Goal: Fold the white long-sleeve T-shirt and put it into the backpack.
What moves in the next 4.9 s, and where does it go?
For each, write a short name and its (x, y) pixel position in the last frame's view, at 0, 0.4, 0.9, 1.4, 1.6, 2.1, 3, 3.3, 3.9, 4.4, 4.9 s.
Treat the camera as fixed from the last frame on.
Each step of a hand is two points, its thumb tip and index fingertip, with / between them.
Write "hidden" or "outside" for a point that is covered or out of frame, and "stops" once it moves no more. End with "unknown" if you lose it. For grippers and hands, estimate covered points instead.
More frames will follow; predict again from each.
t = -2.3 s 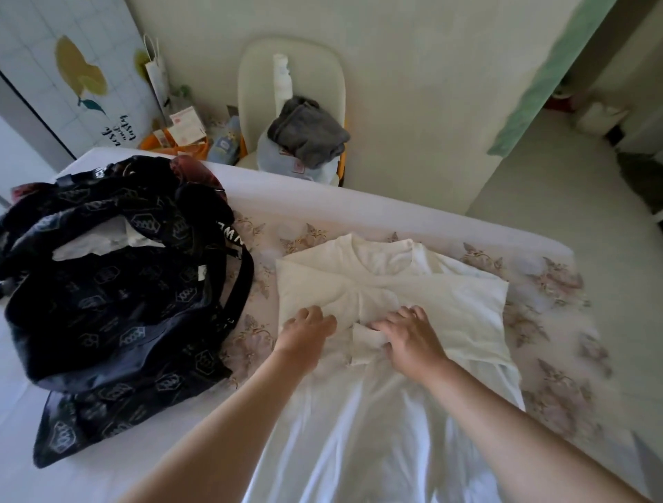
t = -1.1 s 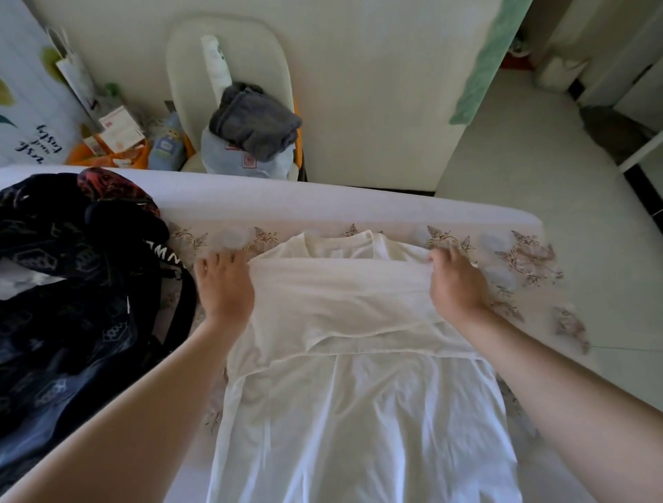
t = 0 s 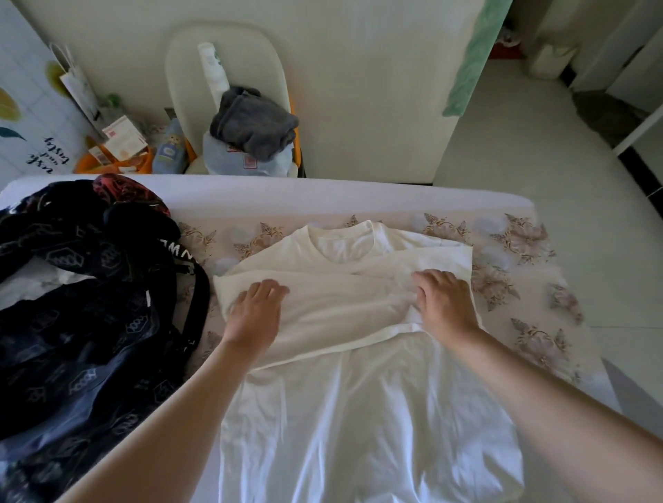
white long-sleeve T-shirt: (360, 363) (360, 354) (357, 363) (360, 437) (354, 442) (345, 455) (341, 346) (339, 339) (350, 333) (355, 325) (358, 303)
left hand: (273, 306)/(282, 296) (249, 273)/(250, 262) (291, 353)/(283, 318) outside/(360, 476) outside/(437, 501) outside/(447, 463) (362, 449)/(367, 390) (326, 456)/(356, 417) (254, 306)/(275, 261) (273, 271)/(275, 257) (252, 222)/(259, 218)
right hand: (423, 296)/(419, 284) (436, 272)/(433, 258) (417, 333)/(411, 301) outside/(473, 448) outside (507, 502)/(458, 450) (415, 327)/(384, 302) (388, 346)/(363, 318) (421, 299)/(412, 290) (441, 260)/(438, 255) (467, 209)/(468, 206)

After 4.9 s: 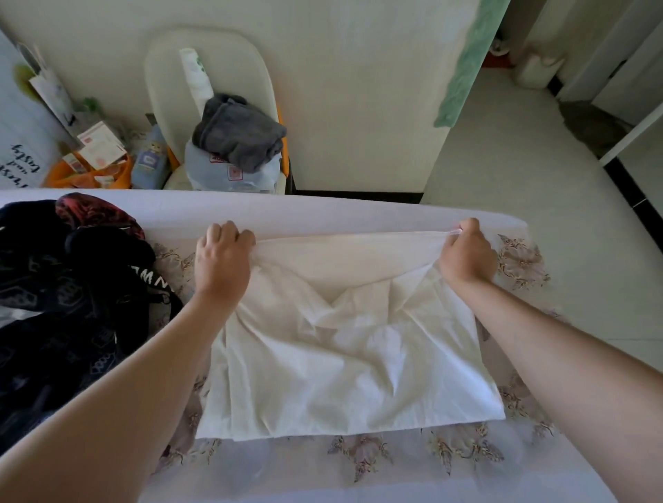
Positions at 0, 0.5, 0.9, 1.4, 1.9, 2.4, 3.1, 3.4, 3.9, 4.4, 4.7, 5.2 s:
white long-sleeve T-shirt: (347, 337) (343, 340) (341, 349) (353, 465) (358, 448) (339, 451) (338, 446) (338, 456) (319, 491) (315, 495) (315, 497) (314, 467)
left hand: (232, 249)/(241, 244) (303, 413)/(286, 382) (267, 417)/(270, 416) (321, 445)/(344, 424) (295, 346)/(306, 340) (259, 339)/(277, 326) (214, 378)/(235, 355) (180, 476)/(174, 478) outside outside outside/(212, 502) (350, 499)/(357, 445)
right hand: (462, 236)/(463, 231) (404, 423)/(396, 387) (439, 418)/(415, 402) (448, 425)/(423, 405) (483, 329)/(483, 319) (367, 351)/(352, 326) (316, 389)/(307, 354) (300, 454)/(294, 409) outside outside outside (474, 492)/(481, 496)

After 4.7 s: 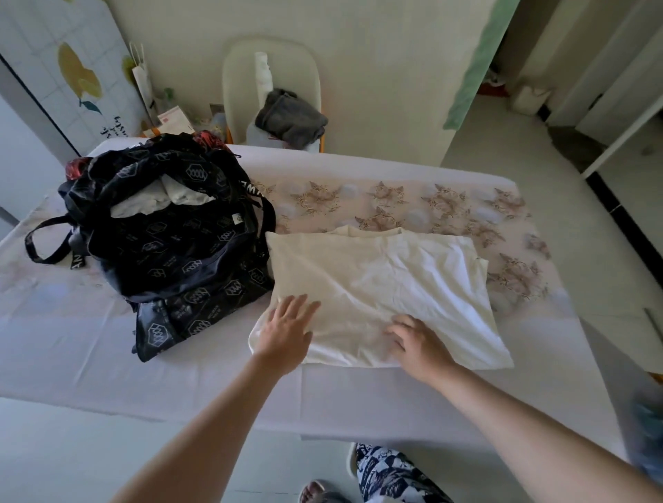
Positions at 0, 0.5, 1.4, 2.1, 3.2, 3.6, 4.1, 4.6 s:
white long-sleeve T-shirt: (378, 301) (372, 299) (404, 294) (394, 300) (402, 283) (370, 297) (350, 294) (368, 282)
left hand: (306, 330)/(313, 300) (399, 309)/(401, 284) (410, 220)/(408, 222) (344, 238)/(356, 223) (472, 261)/(477, 271) (378, 255)/(394, 259) (389, 310)/(389, 279) (414, 292)/(408, 257)
right hand: (395, 344)/(387, 336) (477, 317)/(481, 321) (490, 249)/(492, 256) (439, 254)/(434, 239) (491, 316)/(489, 310) (434, 309)/(419, 291) (398, 331)/(395, 288) (418, 286)/(416, 259)

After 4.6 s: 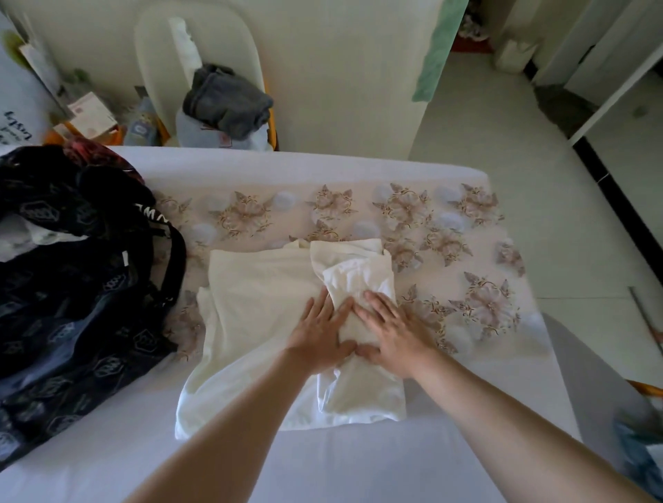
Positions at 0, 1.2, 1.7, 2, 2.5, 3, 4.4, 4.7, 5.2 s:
white long-sleeve T-shirt: (295, 334) (316, 343) (359, 318) (370, 330) (367, 329) (370, 327) (366, 326) (367, 350) (368, 321)
left hand: (354, 339)/(349, 292) (215, 387)/(218, 368) (389, 365)/(380, 360) (360, 331)/(363, 299) (350, 256)/(363, 236) (358, 240)/(359, 240) (344, 402)/(360, 379) (357, 424)/(353, 390) (379, 363)/(383, 339)
right hand: (353, 342)/(357, 296) (254, 306)/(240, 307) (406, 277)/(387, 270) (400, 330)/(388, 306) (385, 262)/(389, 258) (385, 262)/(405, 271) (381, 431)/(389, 370) (412, 391)/(418, 394) (413, 318)/(413, 307)

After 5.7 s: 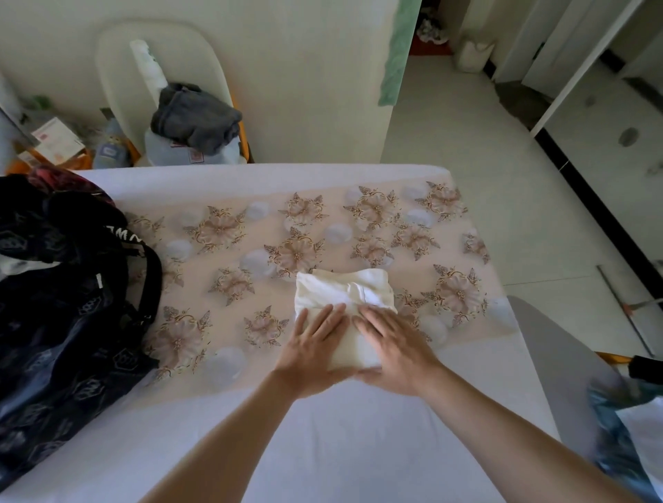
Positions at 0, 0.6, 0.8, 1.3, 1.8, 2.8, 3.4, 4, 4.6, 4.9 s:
white long-sleeve T-shirt: (347, 316) (350, 329) (357, 320) (349, 317) (338, 320) (290, 400) (272, 380) (2, 341) outside (3, 327)
left hand: (353, 368)/(344, 319) (325, 320)/(315, 301) (330, 304)/(341, 296) (341, 297)/(332, 275) (338, 299)/(313, 295) (260, 439)/(268, 370) (244, 411)/(261, 367) outside outside outside
right hand: (356, 364)/(359, 318) (375, 331)/(381, 307) (385, 313)/(377, 290) (359, 306)/(361, 284) (366, 312)/(365, 289) (289, 431)/(281, 362) (281, 396)/(265, 361) outside outside (5, 343)/outside

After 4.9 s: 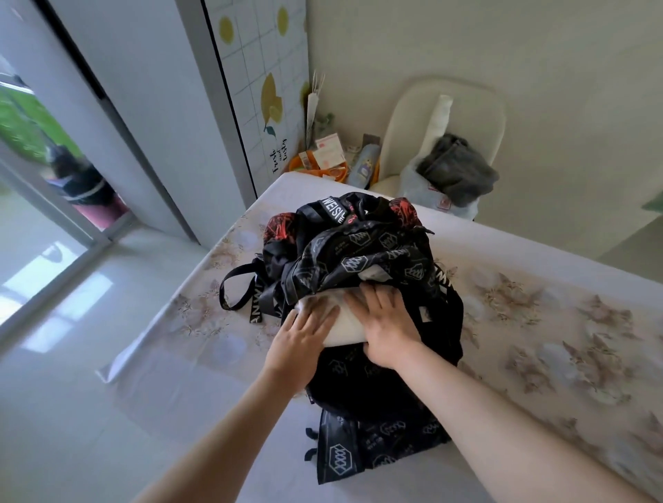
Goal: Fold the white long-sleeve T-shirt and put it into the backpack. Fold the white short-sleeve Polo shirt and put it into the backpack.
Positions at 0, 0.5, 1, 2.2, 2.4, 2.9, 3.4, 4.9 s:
white long-sleeve T-shirt: (342, 318) (353, 314) (337, 305) (327, 300) (327, 300) hidden hidden hidden
left hand: (316, 354)/(330, 309) (322, 275)/(341, 238) (319, 238)/(326, 227) (412, 326)/(407, 306) (570, 371)/(562, 356) outside unknown
right hand: (365, 342)/(351, 287) (344, 337)/(329, 288) (328, 330)/(310, 289) (440, 338)/(437, 324) (599, 390)/(584, 374) outside unknown

